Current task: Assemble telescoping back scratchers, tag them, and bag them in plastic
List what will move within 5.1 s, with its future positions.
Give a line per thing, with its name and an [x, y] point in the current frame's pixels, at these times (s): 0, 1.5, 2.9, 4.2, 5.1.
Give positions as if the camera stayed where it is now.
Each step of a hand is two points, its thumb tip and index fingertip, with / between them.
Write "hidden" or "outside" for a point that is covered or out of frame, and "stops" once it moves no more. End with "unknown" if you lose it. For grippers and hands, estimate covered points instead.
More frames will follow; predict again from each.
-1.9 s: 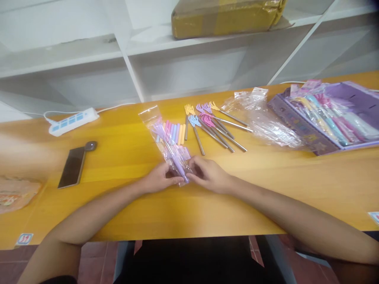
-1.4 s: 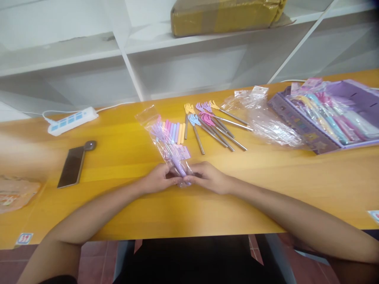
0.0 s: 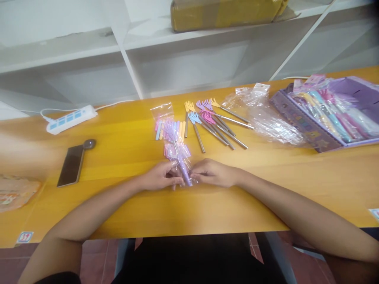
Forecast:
purple back scratcher in clear plastic bag: [176, 151] [185, 189] [187, 212] [191, 210] [190, 210]
left hand: [186, 181]/[184, 178] [170, 156]/[166, 144] [172, 157]/[164, 156] [173, 159]/[181, 155] [167, 155]/[181, 153]
right hand: [191, 178]/[199, 185] [183, 200]/[191, 196] [187, 160]/[184, 147] [197, 155]/[193, 145] [193, 158]/[184, 151]

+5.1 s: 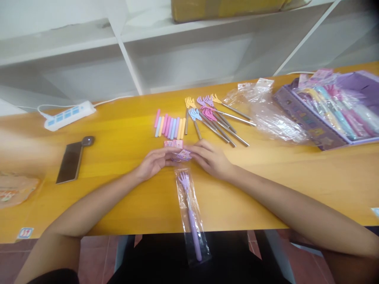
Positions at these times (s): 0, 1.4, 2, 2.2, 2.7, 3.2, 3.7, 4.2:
small purple tag card: [184, 155] [183, 166] [184, 166] [181, 165] [181, 166] [182, 166] [184, 167] [184, 169]
left hand: [167, 152]/[180, 151] [167, 159]/[184, 154] [175, 166]/[184, 147] [180, 172]/[187, 159] [181, 170]/[187, 165] [184, 171]/[186, 166] [181, 170]/[185, 167] [176, 174]/[186, 166]
right hand: [193, 155]/[184, 148] [190, 167]/[183, 162] [191, 159]/[188, 154] [188, 167]/[188, 165] [188, 174]/[189, 173] [183, 170]/[192, 169] [187, 171]/[195, 171] [193, 173]/[199, 173]

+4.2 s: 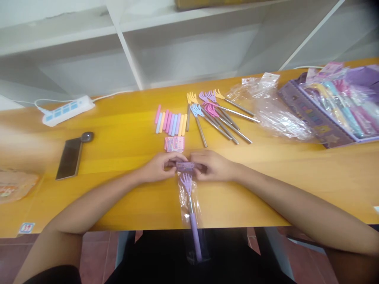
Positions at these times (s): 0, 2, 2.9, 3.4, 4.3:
purple back scratcher in clear plastic bag: [192, 210] [371, 95] hidden hidden hidden
small purple tag card: [185, 166] [340, 53] stops
pink handle grip: [158, 114] [158, 114] [158, 114] [143, 116] [173, 157]
pink-claw telescoping metal scratcher: [232, 113] [232, 113] [224, 106] [225, 105] [232, 120]
left hand: [177, 171]/[187, 164] [177, 158]/[181, 161] [154, 131]/[156, 116] [147, 126]/[148, 121] [162, 142]/[165, 147]

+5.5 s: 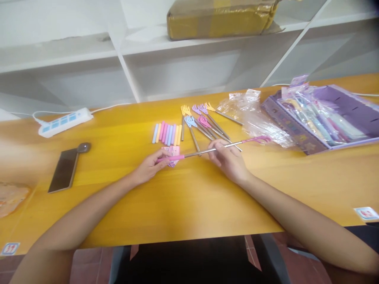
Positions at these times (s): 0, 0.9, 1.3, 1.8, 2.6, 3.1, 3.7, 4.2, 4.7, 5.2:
pink handle grip: [173, 159] [167, 160] [166, 156] [164, 157] [162, 156] [161, 158] [162, 161] [163, 163] [168, 160] [168, 165]
pink-claw telescoping metal scratcher: [228, 146] [223, 143] [214, 138] [211, 141] [210, 143] [206, 146] [196, 157] [193, 160] [196, 157] [193, 164]
left hand: [170, 160]/[171, 160] [170, 160]/[175, 158] [169, 157]/[173, 152] [168, 157]/[172, 153] [168, 157]/[171, 154] [168, 157]/[170, 155] [169, 162]/[172, 162] [171, 163]/[173, 164] [169, 163]/[171, 160] [167, 167]/[171, 165]
right hand: [215, 143]/[209, 149] [220, 140]/[216, 142] [240, 122]/[236, 129] [238, 126]/[234, 130] [235, 132]/[230, 133] [228, 139]/[222, 137] [210, 156]/[203, 148] [205, 160]/[198, 150] [204, 155]/[208, 157] [199, 167]/[204, 168]

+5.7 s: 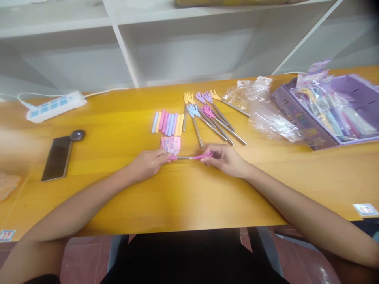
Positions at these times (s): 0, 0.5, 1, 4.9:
pink handle grip: [169, 158] [170, 158] [171, 156] [20, 52]
pink-claw telescoping metal scratcher: [194, 158] [194, 158] [196, 154] [296, 8]
left hand: [167, 161]/[173, 158] [169, 162]/[174, 159] [170, 159]/[175, 155] [7, 62]/[29, 73]
right hand: [200, 161]/[203, 162] [199, 160]/[204, 162] [201, 155]/[201, 150] unknown

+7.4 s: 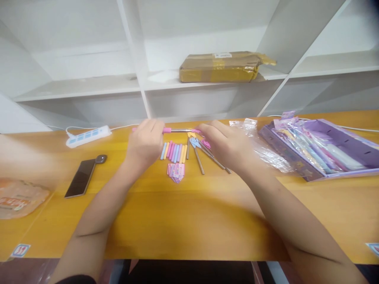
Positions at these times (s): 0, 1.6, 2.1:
pink handle grip: [161, 130] [103, 108] [105, 109]
pink-claw telescoping metal scratcher: [189, 131] [237, 91] [227, 96]
left hand: [158, 127]/[160, 139] [107, 109]/[100, 116] [104, 113]/[103, 117]

